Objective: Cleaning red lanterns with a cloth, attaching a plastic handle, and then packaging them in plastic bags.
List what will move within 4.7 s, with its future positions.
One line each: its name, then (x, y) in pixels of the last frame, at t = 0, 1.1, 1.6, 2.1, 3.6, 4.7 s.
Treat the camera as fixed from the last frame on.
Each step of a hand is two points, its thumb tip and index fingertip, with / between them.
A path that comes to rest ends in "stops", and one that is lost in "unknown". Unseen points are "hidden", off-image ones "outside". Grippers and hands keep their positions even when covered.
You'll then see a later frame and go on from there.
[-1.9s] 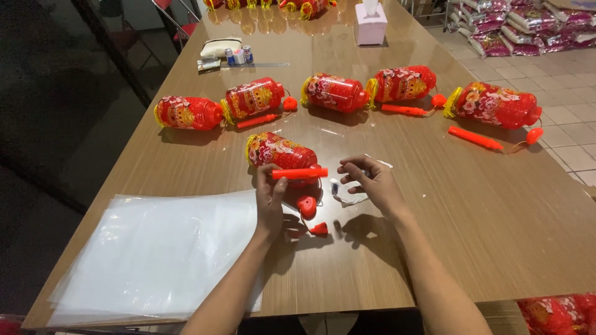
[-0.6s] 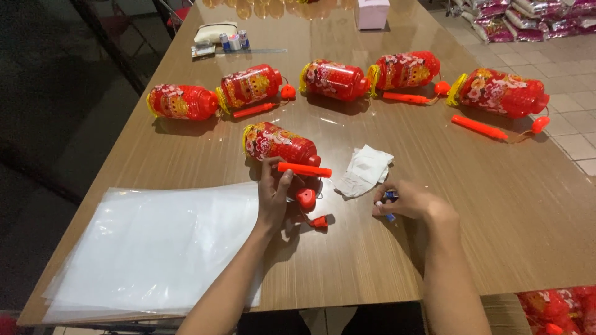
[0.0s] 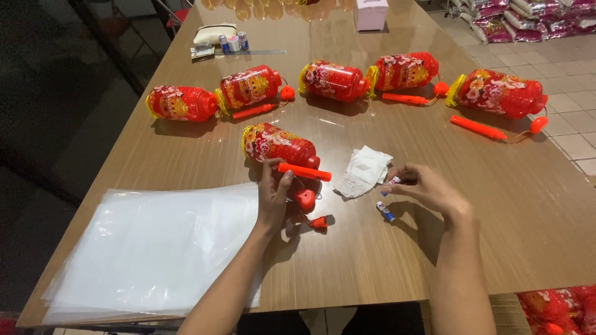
orange-red plastic lantern handle: (304, 172) (305, 172) (346, 191) (366, 168) (336, 185) (336, 176)
small red handle cap: (319, 223) (319, 223) (318, 225) (319, 198) (307, 184) (303, 179)
blue and white battery: (391, 185) (390, 212) (386, 211) stops
left hand: (289, 169)/(289, 163) (287, 170)/(287, 165) (334, 219)/(331, 197) (322, 207)/(324, 192) (315, 190)/(314, 176) (309, 184)/(308, 173)
right hand: (384, 193)/(387, 179) (373, 209)/(388, 198) (351, 193)/(351, 179) (356, 168)/(353, 154) (331, 194)/(333, 169) (339, 186)/(342, 169)

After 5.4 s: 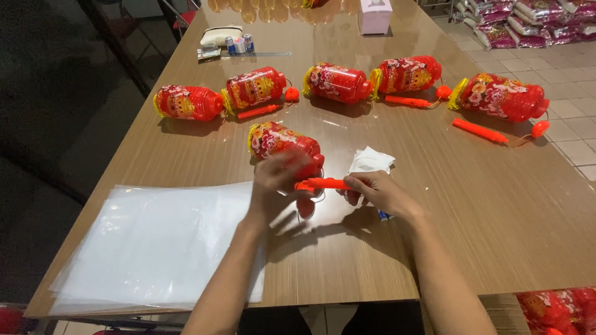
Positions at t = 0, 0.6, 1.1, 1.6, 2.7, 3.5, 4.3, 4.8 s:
red printed lantern: (286, 148) (286, 148) (286, 148) (286, 148) (276, 174) (289, 211) (291, 197) (279, 169)
orange-red plastic lantern handle: (333, 184) (342, 211) (344, 226) (344, 226) (344, 226) (344, 226) (341, 241) (352, 150)
small red handle cap: (304, 186) (314, 224) (307, 233) (307, 233) hidden hidden (343, 213) (375, 123)
clear plastic bag: (161, 245) (161, 245) (166, 252) (183, 224) (219, 209) (255, 231) (266, 238) (254, 225)
left hand: (318, 191)/(310, 160) (235, 190)/(235, 174) (205, 253)/(208, 232) (180, 219)/(178, 209) (199, 179)/(198, 171) (274, 208)/(273, 161) (298, 223)/(286, 166) (282, 206)/(263, 136)
right hand: (344, 177)/(343, 196) (343, 224)/(341, 209) (221, 254)/(228, 234) (225, 204)/(242, 166) (296, 199)/(295, 147) (309, 196)/(308, 148) (334, 213)/(344, 197) (378, 128)/(387, 117)

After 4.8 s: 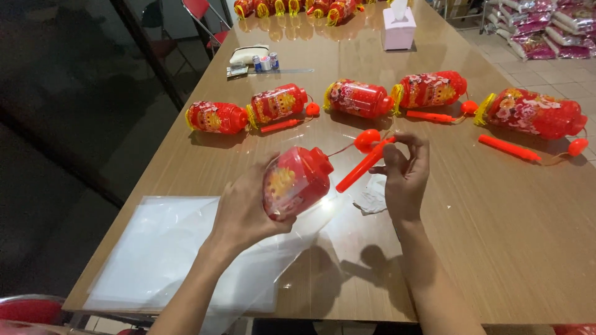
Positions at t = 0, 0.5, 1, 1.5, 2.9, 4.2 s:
red printed lantern: (294, 183) (290, 180) (278, 167) (287, 210) (324, 203) (327, 204)
orange-red plastic lantern handle: (361, 168) (338, 181) (316, 197) (324, 206) (355, 230) (362, 233)
small red handle cap: (388, 141) (361, 158) (334, 170) hidden hidden (360, 209)
clear plastic bag: (265, 237) (274, 234) (290, 219) (303, 191) (327, 171) (339, 186)
left hand: (294, 220)/(278, 153) (300, 218)/(269, 151) (301, 209)/(238, 143) (312, 214)/(237, 154) (302, 164)/(293, 152) (296, 162)/(292, 157)
right hand: (389, 146)/(399, 135) (357, 159)/(367, 153) (389, 217)/(351, 142) (355, 182)/(344, 152) (365, 154)/(360, 142) (366, 146)/(367, 142)

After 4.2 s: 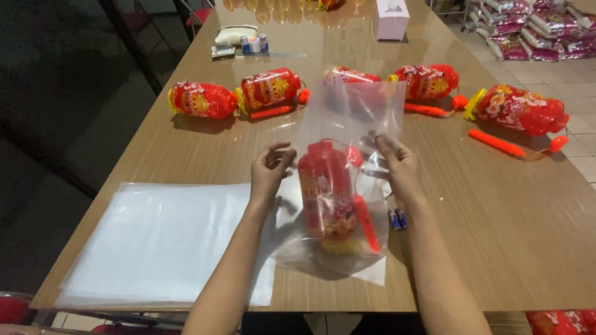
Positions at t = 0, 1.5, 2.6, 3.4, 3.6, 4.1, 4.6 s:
red printed lantern: (327, 195) (320, 214) (329, 213) (325, 211) (329, 195) (318, 162) outside
orange-red plastic lantern handle: (368, 226) (360, 249) (368, 246) (365, 246) (364, 228) (364, 195) (106, 303)
small red handle cap: (359, 200) (355, 215) (362, 211) (356, 215) (358, 199) hidden hidden
clear plastic bag: (340, 177) (331, 196) (331, 215) (326, 213) (329, 195) (316, 150) (3, 301)
left hand: (295, 151)/(290, 145) (309, 160)/(299, 146) (277, 174)/(267, 179) (294, 171)/(276, 149) (295, 164)/(287, 149) (263, 166)/(263, 140) outside
right hand: (371, 136)/(370, 132) (343, 164)/(354, 154) (366, 172)/(374, 187) (353, 189)/(350, 160) (361, 177)/(360, 156) (365, 143)/(355, 141) (68, 246)/(57, 226)

